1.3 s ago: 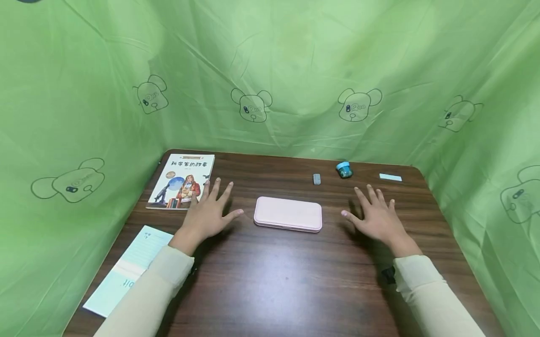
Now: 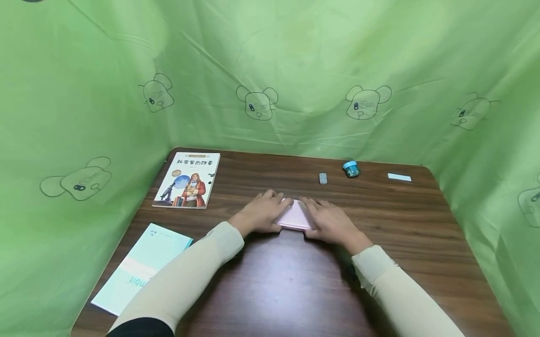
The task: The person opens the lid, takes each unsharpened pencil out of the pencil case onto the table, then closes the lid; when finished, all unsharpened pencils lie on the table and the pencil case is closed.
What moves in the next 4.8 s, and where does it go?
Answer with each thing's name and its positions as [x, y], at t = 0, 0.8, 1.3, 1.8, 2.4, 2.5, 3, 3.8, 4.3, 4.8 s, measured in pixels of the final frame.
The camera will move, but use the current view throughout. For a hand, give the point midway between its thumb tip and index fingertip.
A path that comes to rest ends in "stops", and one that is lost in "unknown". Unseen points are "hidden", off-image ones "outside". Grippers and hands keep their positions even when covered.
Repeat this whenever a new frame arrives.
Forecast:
left hand: [285, 215] [270, 207] [271, 222] stops
right hand: [302, 217] [316, 193] [322, 175] [321, 177] [344, 174] [341, 180] [315, 211] [311, 217] stops

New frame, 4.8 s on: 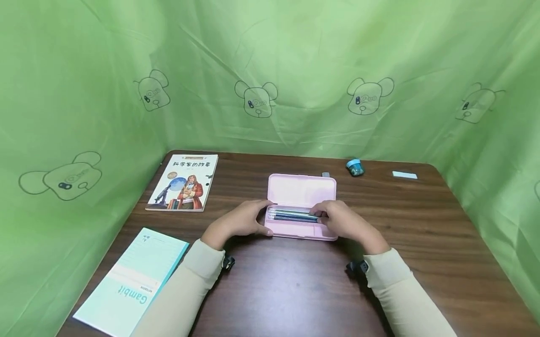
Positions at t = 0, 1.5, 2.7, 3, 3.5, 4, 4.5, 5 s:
teal pencil: [298, 215] [371, 195] [375, 200] stops
dark purple pencil: hidden hidden [295, 218] [296, 218] [328, 188] [360, 194] [364, 197] [365, 198]
right hand: [316, 218] [389, 205] [314, 224] [315, 224] [345, 200] [375, 204] stops

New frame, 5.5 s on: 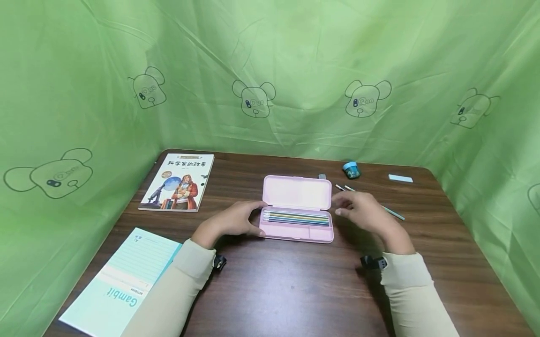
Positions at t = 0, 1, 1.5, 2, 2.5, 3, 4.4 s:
dark blue pencil: hidden [290, 220] [290, 221] [290, 221] [290, 222] [290, 222] [363, 191]
right hand: [334, 207] [311, 227] [311, 227] [311, 228] [309, 228] [309, 229] [375, 201]

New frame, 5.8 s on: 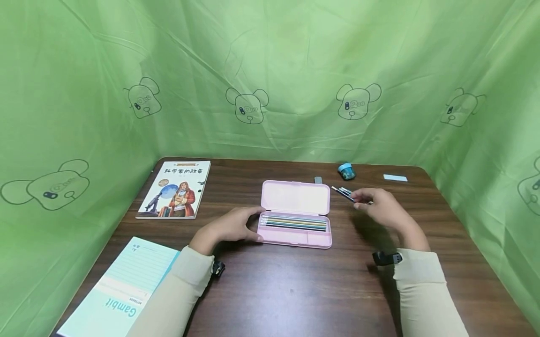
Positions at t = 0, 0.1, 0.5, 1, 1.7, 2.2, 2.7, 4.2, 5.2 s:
yellow pencil: [294, 222] [294, 222] [294, 222] [291, 223] [291, 224] [291, 225] [331, 184] [354, 203] [356, 205]
right hand: [352, 204] [340, 206] [310, 224] [309, 226] [309, 227] [309, 225] [349, 196] [364, 211] [321, 216]

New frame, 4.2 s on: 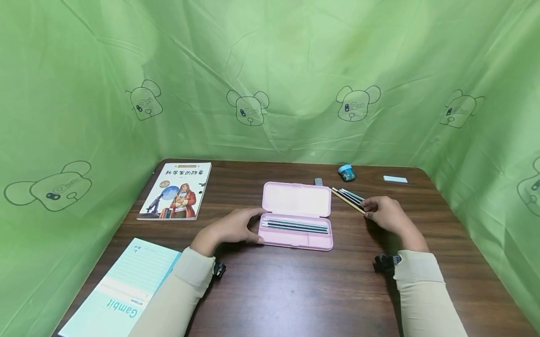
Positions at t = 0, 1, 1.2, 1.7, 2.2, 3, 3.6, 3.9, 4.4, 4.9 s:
teal pencil: [295, 227] [295, 227] [295, 227] [292, 226] [290, 227] [347, 196] [356, 207] [356, 210] [358, 214] [360, 216]
right hand: [364, 212] [322, 217] [312, 227] [308, 231] [307, 232] [363, 207] [370, 216] [368, 218] [369, 219] [363, 216]

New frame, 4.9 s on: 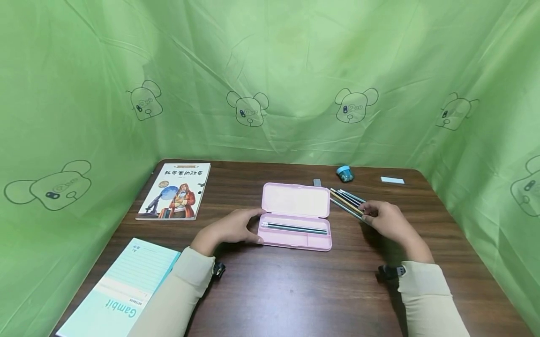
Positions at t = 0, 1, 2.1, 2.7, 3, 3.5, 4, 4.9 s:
gray-blue pencil: [294, 228] [291, 229] [291, 228] [325, 195] [346, 195] [355, 208] stops
right hand: [361, 216] [309, 231] [310, 235] [343, 206] [361, 205] [362, 214] [362, 216] [334, 214]

